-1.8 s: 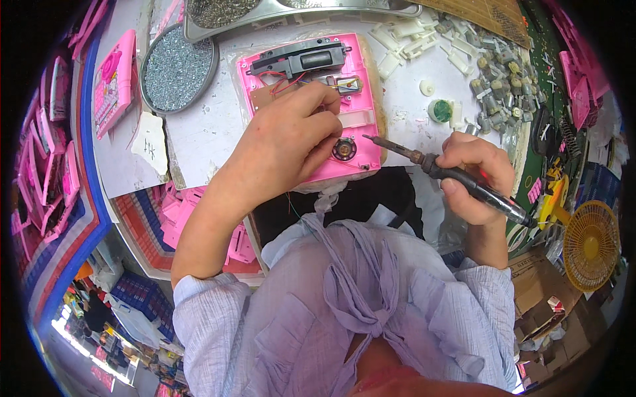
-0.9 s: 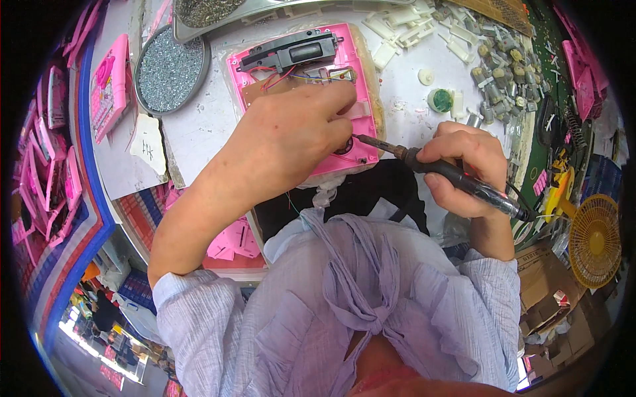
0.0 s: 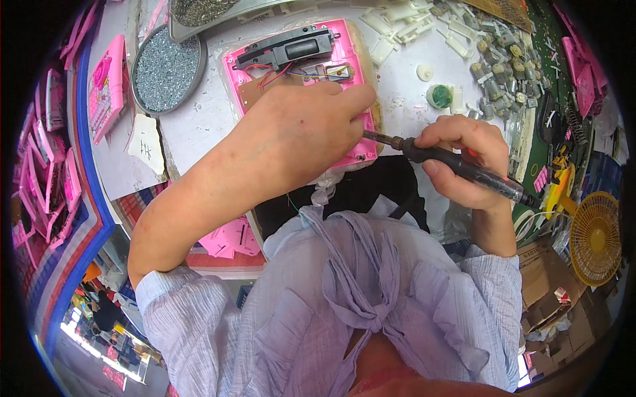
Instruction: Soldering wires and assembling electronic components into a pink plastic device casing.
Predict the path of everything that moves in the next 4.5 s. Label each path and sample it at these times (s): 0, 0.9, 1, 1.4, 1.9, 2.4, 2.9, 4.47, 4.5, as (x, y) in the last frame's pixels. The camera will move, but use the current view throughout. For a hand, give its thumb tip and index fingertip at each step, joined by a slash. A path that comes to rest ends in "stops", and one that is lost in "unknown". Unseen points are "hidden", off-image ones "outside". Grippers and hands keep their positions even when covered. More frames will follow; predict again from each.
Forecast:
black soldering iron: (449, 162) (594, 194) (594, 211) hidden hidden (597, 169) stops
left hand: (336, 143)/(334, 134) (307, 130)/(323, 116) (287, 124)/(305, 105) (305, 136)/(316, 125) (320, 153)/(332, 141) (329, 152)/(341, 137) (299, 139)/(307, 120) (325, 83)/(323, 70) (326, 82)/(321, 70)
right hand: (424, 164)/(421, 141) (584, 208)/(585, 190) (585, 219)/(587, 207) (587, 198)/(590, 194) (588, 175)/(587, 171) (580, 159)/(577, 154) (416, 145)/(424, 130) (360, 65)/(374, 70) (361, 65)/(374, 69)

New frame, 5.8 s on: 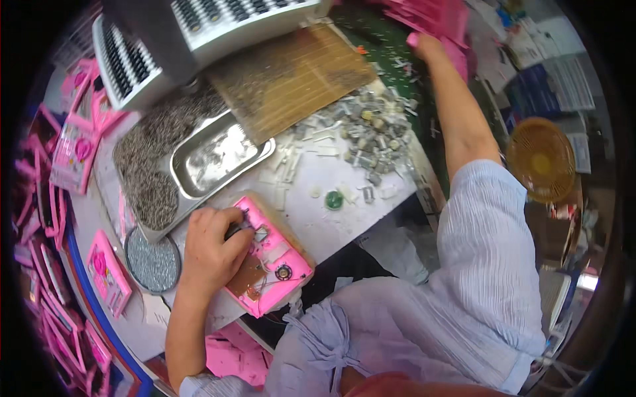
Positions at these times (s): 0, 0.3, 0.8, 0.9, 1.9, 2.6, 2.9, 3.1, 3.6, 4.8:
pink toy casing with black module and speaker: (260, 256) (260, 256) (260, 256) (260, 256) (260, 256) (245, 263) (243, 265) hidden hidden hidden
pink plastic back cover: hidden hidden outside (385, 25) (246, 261) (244, 264) stops
left hand: (241, 247)/(241, 238) (240, 249)/(242, 239) (244, 231)/(247, 225) (229, 238)/(234, 228) (248, 287)/(201, 262) (235, 300)/(215, 279) (156, 275)/(152, 274) (157, 265)/(154, 267) (151, 270)/(148, 275) (160, 276)/(156, 278)
right hand: (390, 38)/(398, 38) (394, 38)/(399, 38) outside (447, 30)/(426, 13) (285, 253)/(269, 226) (293, 262)/(262, 237) (256, 255)/(247, 241) (163, 256)/(160, 250) (150, 252)/(151, 248) (176, 222)/(171, 217)

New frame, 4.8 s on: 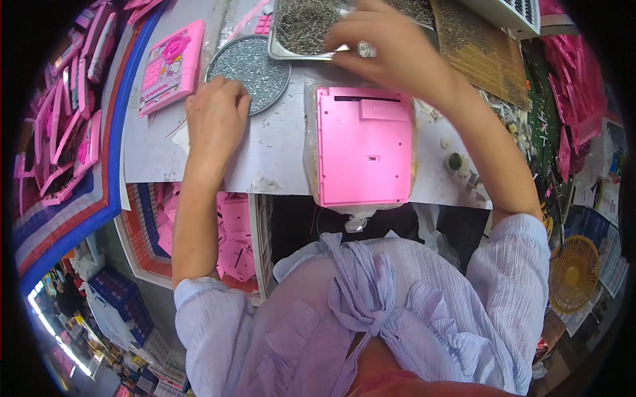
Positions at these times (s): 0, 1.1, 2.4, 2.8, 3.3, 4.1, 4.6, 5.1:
gray electric screwdriver: hidden hidden hidden (528, 73) (551, 250) (518, 247) (497, 247) (509, 208)
left hand: (246, 97)/(240, 96) (378, 174)/(372, 170) (251, 68)/(238, 74) (253, 69)/(246, 71) (386, 193)/(388, 185) (345, 158)/(337, 152) (370, 173)/(359, 167) (371, 176)/(357, 170)
right hand: (337, 59)/(337, 51) (401, 148)/(400, 136) outside (518, 78)/(490, 10) (537, 285)/(548, 222) (478, 253)/(485, 216) (439, 249)/(456, 233) (429, 204)/(450, 194)

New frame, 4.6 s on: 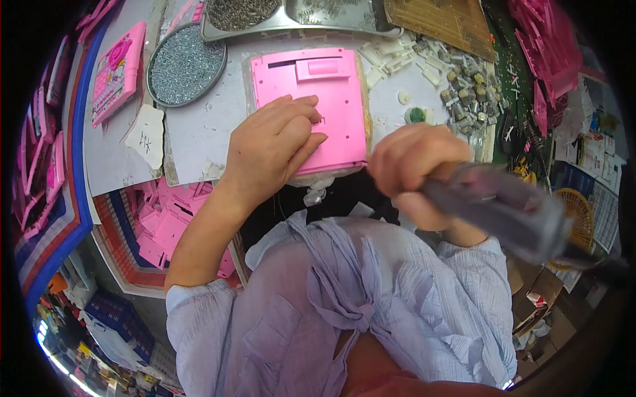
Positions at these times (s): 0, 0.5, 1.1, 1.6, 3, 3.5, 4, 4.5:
gray electric screwdriver: (477, 198) (484, 146) (462, 12) outside outside (227, 28) (256, 67) (324, 147)
left hand: (322, 139)/(307, 133) (323, 142)/(305, 137) (323, 141)/(305, 140) (322, 138)/(313, 128) (214, 70)/(200, 78) (269, 131)/(251, 122) (231, 102)/(216, 83) (202, 69)/(197, 74)
right hand: (403, 208)/(424, 188) (381, 154)/(406, 139) (389, 15)/(410, 21) (452, 21)/outside (224, 53)/(260, 40) (200, 68)/(220, 30) (208, 112)/(232, 77) (235, 172)/(246, 151)

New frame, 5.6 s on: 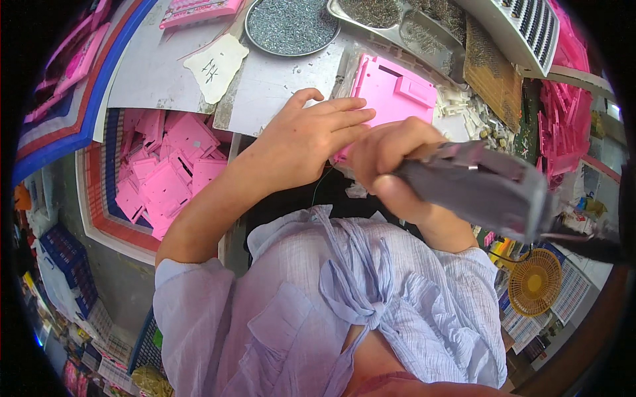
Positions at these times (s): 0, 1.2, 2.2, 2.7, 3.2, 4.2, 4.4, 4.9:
pink plastic back cover: (386, 114) (386, 114) (190, 156) hidden hidden hidden hidden hidden
gray electric screwdriver: (452, 184) (534, 160) (566, 178) (554, 126) (562, 38) hidden hidden hidden
pink toy casing with gray module: (202, 8) (202, 8) (202, 8) (202, 8) outside (376, 121) (376, 121) (386, 116)
left hand: (335, 149)/(366, 126) (380, 139)/(402, 123) (170, 168)/(160, 165) (188, 37)/(179, 6) unknown
right hand: (366, 184)/(387, 166) (491, 123)/(490, 114) (565, 186)/(563, 164) (553, 131)/(549, 79) (465, 98)/(446, 89) (408, 131)/(404, 110) (401, 131)/(395, 107) (419, 184)/(416, 153)

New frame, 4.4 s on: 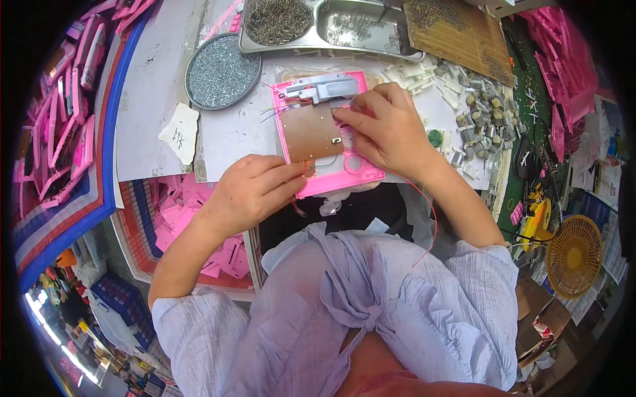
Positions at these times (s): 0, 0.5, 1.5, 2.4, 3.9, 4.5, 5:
left hand: (287, 195)/(301, 180) (345, 179)/(351, 170) (355, 182)/(358, 173) (355, 187)/(360, 174) (297, 194)/(297, 181) (301, 198)/(299, 187) (301, 194)/(300, 181)
right hand: (360, 133)/(341, 112) (399, 181)/(384, 151) (374, 182)/(375, 168) (374, 188)/(371, 172) (314, 194)/(311, 178) outside outside

